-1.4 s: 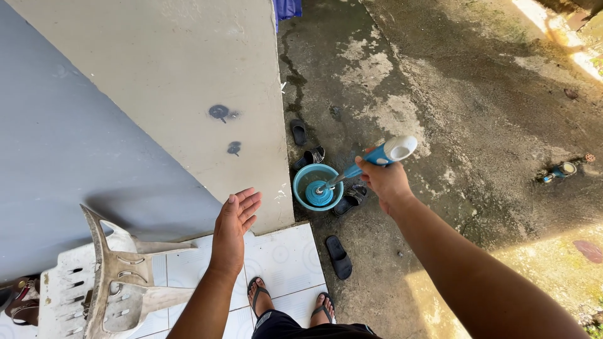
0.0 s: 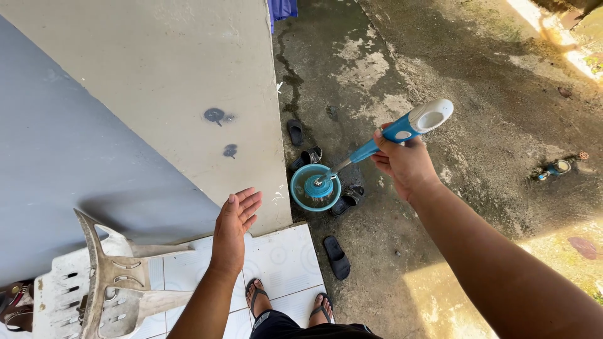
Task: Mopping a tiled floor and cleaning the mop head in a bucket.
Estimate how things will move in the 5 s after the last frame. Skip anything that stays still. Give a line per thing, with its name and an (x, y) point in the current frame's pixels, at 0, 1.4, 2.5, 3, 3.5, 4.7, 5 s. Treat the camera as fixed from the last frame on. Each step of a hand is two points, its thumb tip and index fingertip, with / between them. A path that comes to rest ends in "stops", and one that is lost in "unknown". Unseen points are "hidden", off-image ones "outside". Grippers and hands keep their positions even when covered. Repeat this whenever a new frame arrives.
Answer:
blue spin mop with metal handle: (356, 157) (326, 213) (352, 215) (353, 228) (355, 176) (387, 177) (387, 173)
left hand: (230, 195)/(253, 189) (262, 205)/(278, 204) (374, 231)/(373, 239) (383, 273)/(376, 274) (349, 265)/(345, 256) (372, 154)/(372, 144) (365, 137)/(359, 138)
right hand: (376, 134)/(381, 130) (335, 236)/(336, 237) unknown

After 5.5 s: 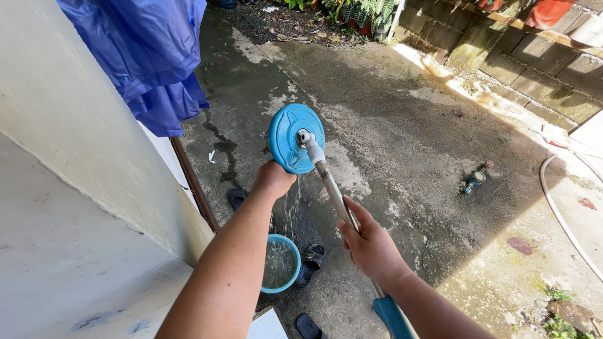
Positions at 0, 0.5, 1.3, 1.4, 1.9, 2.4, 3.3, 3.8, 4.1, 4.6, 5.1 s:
blue spin mop with metal handle: (337, 202) (340, 203) (342, 196) (340, 192) (343, 190) (344, 191) (330, 201) (328, 187) (329, 184) (333, 181) (337, 186)
left hand: (294, 175)/(287, 172) (281, 171)/(284, 175) (322, 174)/(320, 172) (324, 178)/(320, 165) (322, 164)/(313, 153) (321, 167)/(314, 159) (306, 184)/(306, 179) (305, 166)/(304, 166) (311, 162)/(298, 139) (319, 150)/(308, 141) (304, 173)/(300, 172)
right hand: (339, 223)/(345, 198) (345, 232)/(350, 205) (348, 223)/(353, 197) (346, 220)/(352, 195) (347, 213)/(354, 190) (347, 213)/(354, 190) (340, 224)/(341, 198) (336, 213)/(340, 189) (337, 207)/(341, 183) (337, 203)/(343, 181) (342, 208)/(346, 185)

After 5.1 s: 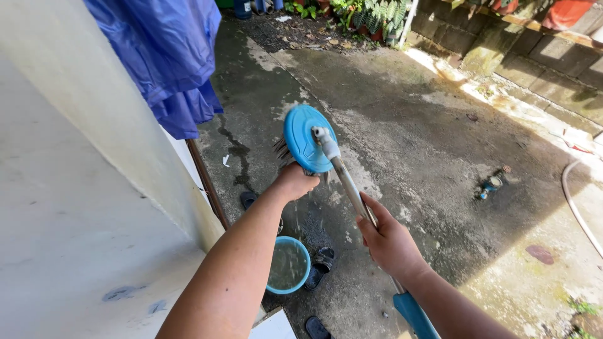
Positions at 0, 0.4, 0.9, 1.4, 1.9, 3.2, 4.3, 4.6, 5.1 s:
blue spin mop with metal handle: (352, 194) (349, 192) (336, 187) (339, 180) (337, 181) (338, 184) (327, 182) stops
left hand: (319, 178)/(315, 177) (289, 169)/(293, 171) (315, 166)/(319, 174) (322, 158)/(309, 139) (317, 156)/(310, 146) (292, 163)/(285, 156) (311, 152)/(298, 138) (306, 151)/(294, 142) (311, 159)/(294, 140)
right hand: (357, 219)/(362, 194) (355, 223)/(361, 196) (345, 217)/(349, 190) (345, 206)/(351, 182) (343, 204)/(350, 180) (345, 209)/(351, 184) (329, 203)/(336, 179) stops

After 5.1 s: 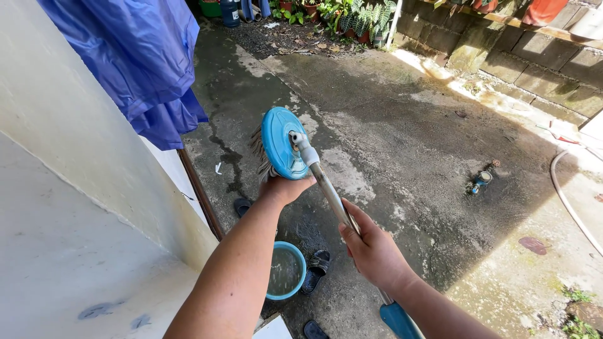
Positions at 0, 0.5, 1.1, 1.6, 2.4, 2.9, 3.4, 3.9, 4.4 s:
blue spin mop with metal handle: (334, 202) (335, 198) (339, 203) (332, 204) (314, 252) outside outside hidden hidden
left hand: (315, 177)/(297, 157) (312, 174)/(303, 165) (285, 185)/(296, 185) (300, 190)/(294, 199) (272, 252)/(257, 219) outside/(207, 311) outside unknown
right hand: (339, 227)/(345, 201) (342, 225)/(346, 198) (349, 234)/(351, 207) (346, 237)/(347, 209) (345, 261)/(324, 238) unknown

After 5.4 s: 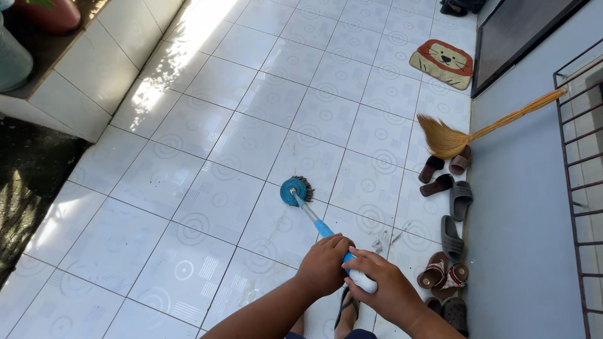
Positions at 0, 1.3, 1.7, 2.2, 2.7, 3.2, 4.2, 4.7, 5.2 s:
blue spin mop with metal handle: (317, 221) (300, 192) (291, 190) (278, 182) (294, 186) (311, 194) (329, 202) (344, 194) (347, 199)
left hand: (349, 270)/(351, 252) (316, 229)/(319, 214) (308, 229)/(311, 214) (298, 222)/(300, 206) (317, 230)/(317, 209) (322, 241)/(328, 223) (337, 251)/(344, 231) (350, 240)/(359, 218) (362, 241)/(363, 228)
right hand: (347, 284)/(344, 266) (316, 232)/(317, 217) (309, 233)/(310, 216) (300, 224)/(300, 208) (310, 233)/(312, 217) (324, 249)/(325, 231) (331, 255)/(335, 238) (344, 243)/(348, 226) (353, 257)/(351, 235)

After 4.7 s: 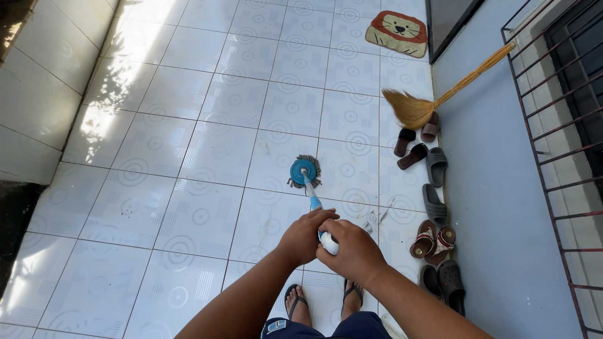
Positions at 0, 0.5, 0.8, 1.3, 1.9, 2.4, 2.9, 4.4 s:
blue spin mop with metal handle: (313, 198) (315, 205) (318, 207) (321, 211) (325, 188) (329, 157) (330, 146) (299, 132)
left hand: (327, 241)/(333, 217) (338, 242)/(336, 229) (346, 249)/(345, 234) (340, 253)/(341, 241) (333, 229)/(339, 211) (337, 199)/(341, 180) (344, 182)/(342, 168) (312, 162)/(310, 150)
right hand: (319, 249)/(321, 231) (329, 265)/(324, 242) (335, 271)/(330, 243) (330, 273)/(329, 252) (329, 236)/(331, 218) (338, 203)/(339, 186) (349, 185)/(345, 169) (320, 160)/(314, 149)

